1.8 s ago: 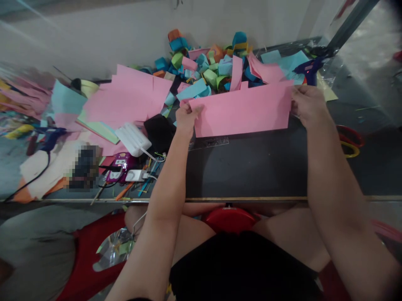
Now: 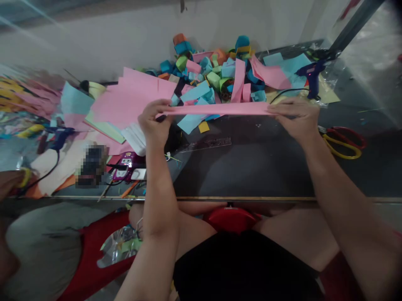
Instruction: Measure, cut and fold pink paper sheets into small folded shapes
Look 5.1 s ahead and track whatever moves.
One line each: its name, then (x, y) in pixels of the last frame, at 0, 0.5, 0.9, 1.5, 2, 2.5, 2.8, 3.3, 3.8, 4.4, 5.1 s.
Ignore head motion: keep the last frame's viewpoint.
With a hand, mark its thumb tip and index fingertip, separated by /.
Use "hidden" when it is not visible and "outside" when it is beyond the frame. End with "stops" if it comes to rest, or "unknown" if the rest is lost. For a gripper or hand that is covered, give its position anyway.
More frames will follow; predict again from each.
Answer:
long pink paper sheet: (221, 109) (228, 140) (229, 139) (229, 137) (233, 138) (230, 128) (227, 125) (232, 125) (236, 126) (235, 122) (242, 126)
left hand: (174, 111)/(173, 111) (207, 160)/(212, 147) (207, 158)/(214, 149) (207, 157)/(197, 135) (205, 150)/(185, 127) (206, 139)/(200, 131) (198, 136)/(193, 127) (199, 134)/(193, 131) (201, 139)/(195, 133) (202, 133)/(197, 136) (205, 142)/(200, 133)
right hand: (269, 113)/(267, 112) (267, 149)/(260, 149) (266, 141)/(266, 131) (261, 142)/(264, 133) (267, 142)/(275, 132) (267, 126)/(272, 120) (264, 125)/(271, 119) (266, 127)/(271, 131) unknown

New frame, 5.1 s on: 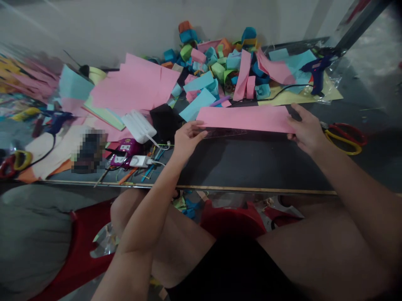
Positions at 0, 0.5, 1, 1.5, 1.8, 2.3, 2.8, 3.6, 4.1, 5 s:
long pink paper sheet: (245, 119) (244, 113) (235, 114) (230, 114) (226, 110) (227, 115) (223, 102) (245, 90) (211, 91) (215, 90)
left hand: (207, 132)/(202, 123) (192, 120)/(188, 121) (184, 114)/(181, 118) (183, 115)/(178, 118) (182, 115)/(178, 117) (184, 119)/(184, 118) (233, 111)/(242, 97) (227, 112)/(228, 115) (227, 96)/(227, 114) (231, 109)/(227, 100)
right hand: (281, 117)/(291, 104) (294, 115)/(285, 115) (280, 124)/(281, 117) (283, 121)/(284, 121) (273, 126)/(280, 106) (270, 124)/(267, 125) (265, 103)/(264, 102) (274, 96)/(272, 108) (261, 98)/(258, 114) (260, 100)/(258, 110)

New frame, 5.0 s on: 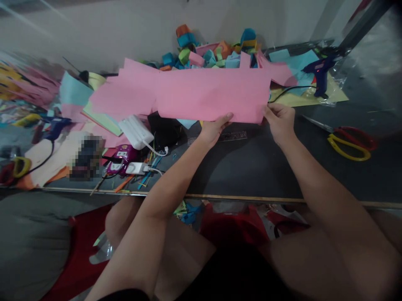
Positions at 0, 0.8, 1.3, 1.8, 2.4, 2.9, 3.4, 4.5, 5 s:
long pink paper sheet: (214, 94) (218, 89) (214, 89) (210, 93) (220, 88) (241, 80) (245, 79) (250, 78) (255, 85)
left hand: (230, 113)/(226, 104) (220, 105)/(214, 99) (221, 106)/(215, 97) (227, 112)/(217, 101) (217, 104)/(210, 100) (201, 100)/(203, 101) unknown
right hand: (260, 105)/(258, 114) (262, 103)/(262, 110) (257, 107)/(259, 113) (255, 107)/(256, 113) (261, 100)/(262, 108) (283, 95)/(284, 100) (286, 93)/(288, 99) (298, 88)/(299, 93) (294, 96)/(300, 95)

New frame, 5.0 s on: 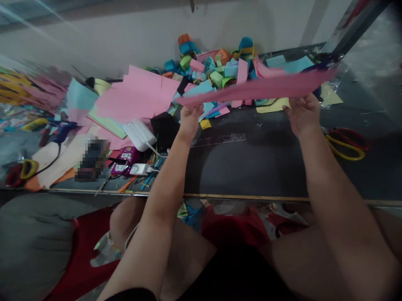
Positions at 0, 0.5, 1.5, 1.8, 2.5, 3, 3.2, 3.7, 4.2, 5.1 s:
long pink paper sheet: (252, 89) (243, 116) (241, 114) (240, 115) (240, 121) (238, 118) (241, 94) (239, 104) (233, 105) (237, 109)
left hand: (204, 104)/(199, 105) (194, 96)/(200, 101) (200, 95)/(199, 105) (198, 95)/(195, 109) (196, 95)/(193, 111) (201, 97)/(197, 102) (200, 102)/(197, 104) (189, 99)/(189, 98) (196, 104)/(193, 102) (208, 114)/(211, 116)
right hand: (289, 99)/(295, 99) (291, 97)/(290, 99) (269, 116)/(276, 103) (269, 117)/(275, 105) (271, 113)/(277, 109) (274, 110)/(279, 105) (288, 103)/(284, 99) (276, 104)/(280, 101) (274, 111)/(270, 110) (276, 116)/(269, 116)

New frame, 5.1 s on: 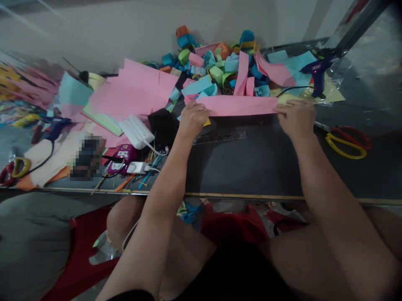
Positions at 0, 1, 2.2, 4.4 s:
long pink paper sheet: (237, 105) (240, 114) (241, 123) (255, 160)
left hand: (207, 111)/(211, 113) (208, 135)/(216, 125) (209, 114)/(201, 115) (239, 108)/(230, 123)
right hand: (278, 113)/(270, 113) (277, 109)/(277, 99) (276, 104)/(283, 108) (248, 115)/(257, 110)

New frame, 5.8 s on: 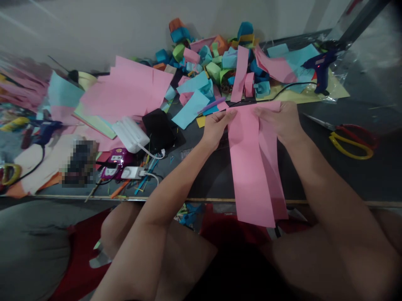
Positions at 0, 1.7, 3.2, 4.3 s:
long pink paper sheet: (256, 162) (258, 158) (258, 156) (243, 160)
left hand: (238, 108)/(232, 120) (233, 108)/(231, 105) (232, 106)/(231, 109) (241, 114)/(230, 120)

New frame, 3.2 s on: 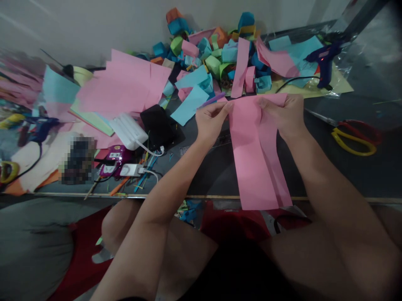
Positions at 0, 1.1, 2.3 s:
long pink paper sheet: (259, 152) (244, 157) (266, 161)
left hand: (233, 101)/(231, 104) (241, 110)/(231, 116) (244, 138)/(253, 128)
right hand: (253, 100)/(260, 103) (244, 107)/(249, 104) (257, 113)/(257, 111)

